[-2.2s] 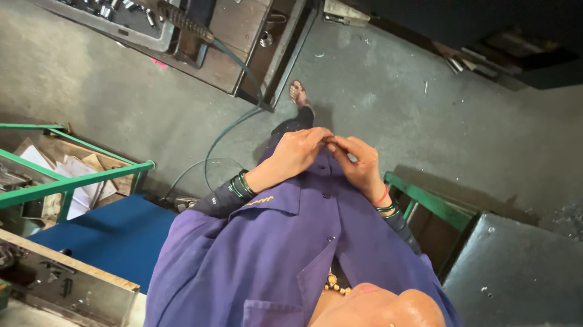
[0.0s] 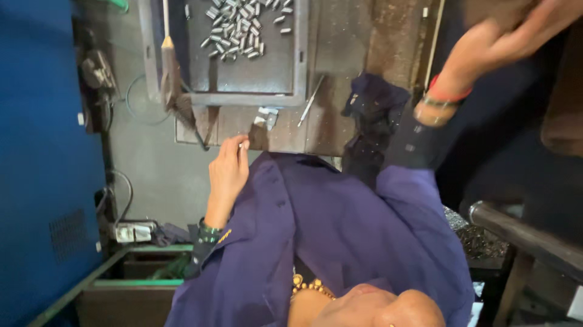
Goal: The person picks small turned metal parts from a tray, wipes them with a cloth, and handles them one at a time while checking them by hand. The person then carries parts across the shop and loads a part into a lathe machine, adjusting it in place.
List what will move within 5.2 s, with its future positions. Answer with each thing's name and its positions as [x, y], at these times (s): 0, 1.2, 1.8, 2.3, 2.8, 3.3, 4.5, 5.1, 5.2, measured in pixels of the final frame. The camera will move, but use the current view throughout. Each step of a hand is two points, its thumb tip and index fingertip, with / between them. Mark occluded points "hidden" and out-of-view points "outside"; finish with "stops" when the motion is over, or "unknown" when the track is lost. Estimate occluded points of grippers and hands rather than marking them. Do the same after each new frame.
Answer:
small hollow steel bushing: [242, 145] [191, 151] [198, 144] hidden hidden hidden hidden outside outside
small hollow steel bushing: hidden hidden hidden hidden [205, 142] [210, 119] outside outside outside
brown wiping cloth: [496, 13] [354, 32] [346, 21] [346, 21] hidden hidden hidden hidden hidden
left hand: [245, 144]/[245, 139] [194, 148]/[191, 144] [204, 143]/[190, 133] [245, 132]/[246, 122] [205, 136]/[199, 118] [139, 215]/[139, 213] outside outside outside
right hand: [494, 6]/outside [368, 77]/[386, 45] [361, 68]/[365, 56] [235, 145]/[224, 136] [233, 159]/[219, 142] [210, 127]/[203, 115] outside outside outside

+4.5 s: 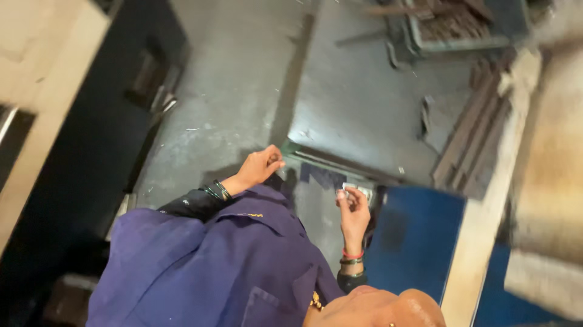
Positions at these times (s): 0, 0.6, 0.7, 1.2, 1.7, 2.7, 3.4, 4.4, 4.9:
small hollow steel bushing: hidden [229, 84] [221, 72] outside outside outside outside outside outside
small hollow steel bushing: [345, 193] [240, 80] [230, 70] outside outside outside outside outside outside
left hand: [283, 163]/[277, 156] [231, 84]/[230, 77] [223, 76]/[219, 67] outside outside outside outside outside outside
right hand: [340, 196]/[346, 190] [235, 84]/[235, 73] [227, 73]/[226, 64] outside outside outside outside outside outside

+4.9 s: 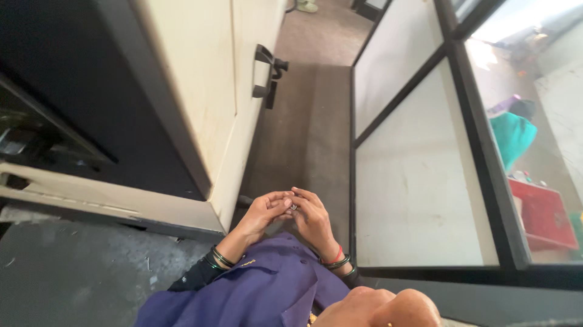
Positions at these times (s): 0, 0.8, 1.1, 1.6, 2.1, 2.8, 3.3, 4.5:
small hollow steel bushing: [291, 204] [237, 232] [169, 248] outside outside hidden hidden outside
small hollow steel bushing: [294, 208] [245, 241] [180, 246] outside outside outside hidden outside
left hand: [287, 201]/[294, 194] [234, 235]/[230, 222] [173, 256]/[159, 244] outside outside unknown
right hand: [295, 208]/[290, 197] [242, 242]/[229, 239] [177, 254]/[167, 243] outside outside outside unknown

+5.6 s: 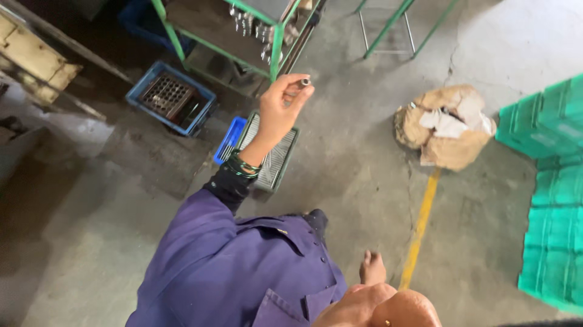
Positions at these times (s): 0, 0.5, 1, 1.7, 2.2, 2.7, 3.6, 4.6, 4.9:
small hollow steel bushing: [304, 83] outside outside outside outside hidden hidden hidden hidden
left hand: [308, 91]/[305, 79] outside outside outside outside outside outside outside outside
right hand: [370, 248]/[372, 251] [420, 130]/[422, 135] [391, 36]/[392, 40] outside outside outside outside stops

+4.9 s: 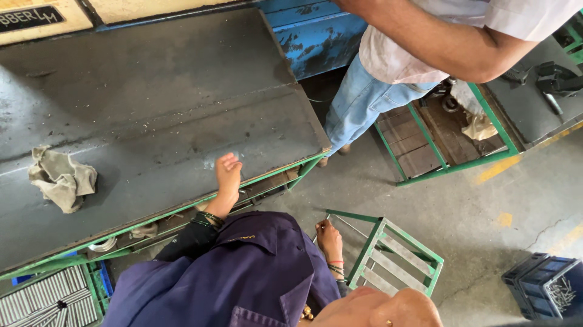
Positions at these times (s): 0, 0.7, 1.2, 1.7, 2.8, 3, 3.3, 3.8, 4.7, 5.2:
small hollow steel bushing: [321, 227] [321, 227] [320, 227] [321, 227] [324, 221] [322, 219] [321, 220] [319, 218] [296, 221] [170, 317]
left hand: [240, 163]/[231, 154] [237, 166]/[226, 160] [236, 163]/[223, 157] [230, 162]/[217, 156] [171, 165]/[153, 161] [171, 164]/[154, 160] [172, 164]/[155, 160] [172, 165]/[155, 161] [198, 217]/[187, 209] outside
right hand: [317, 224]/[320, 225] [318, 224]/[321, 224] [317, 226]/[320, 225] [317, 225]/[320, 224] [316, 220]/[321, 217] [314, 218]/[320, 215] [314, 220]/[320, 216] [312, 219]/[319, 215] [289, 223]/[292, 218] [165, 326]/[164, 320]

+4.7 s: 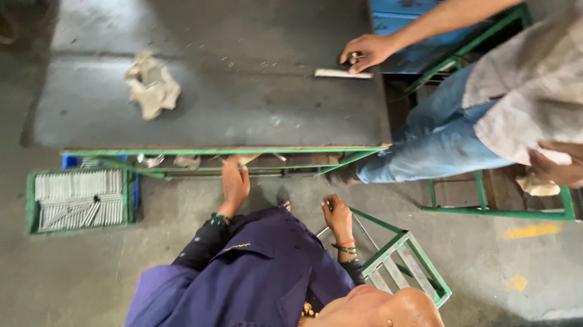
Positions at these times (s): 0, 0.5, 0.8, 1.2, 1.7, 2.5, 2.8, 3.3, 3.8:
small hollow steel bushing: [329, 203] [199, 243] [114, 285] outside outside outside outside outside outside
left hand: [245, 167]/[238, 157] [152, 304]/[143, 308] outside outside outside outside outside outside outside
right hand: [322, 203]/[326, 200] [193, 248]/[193, 243] [110, 295]/[110, 289] outside outside outside outside outside outside

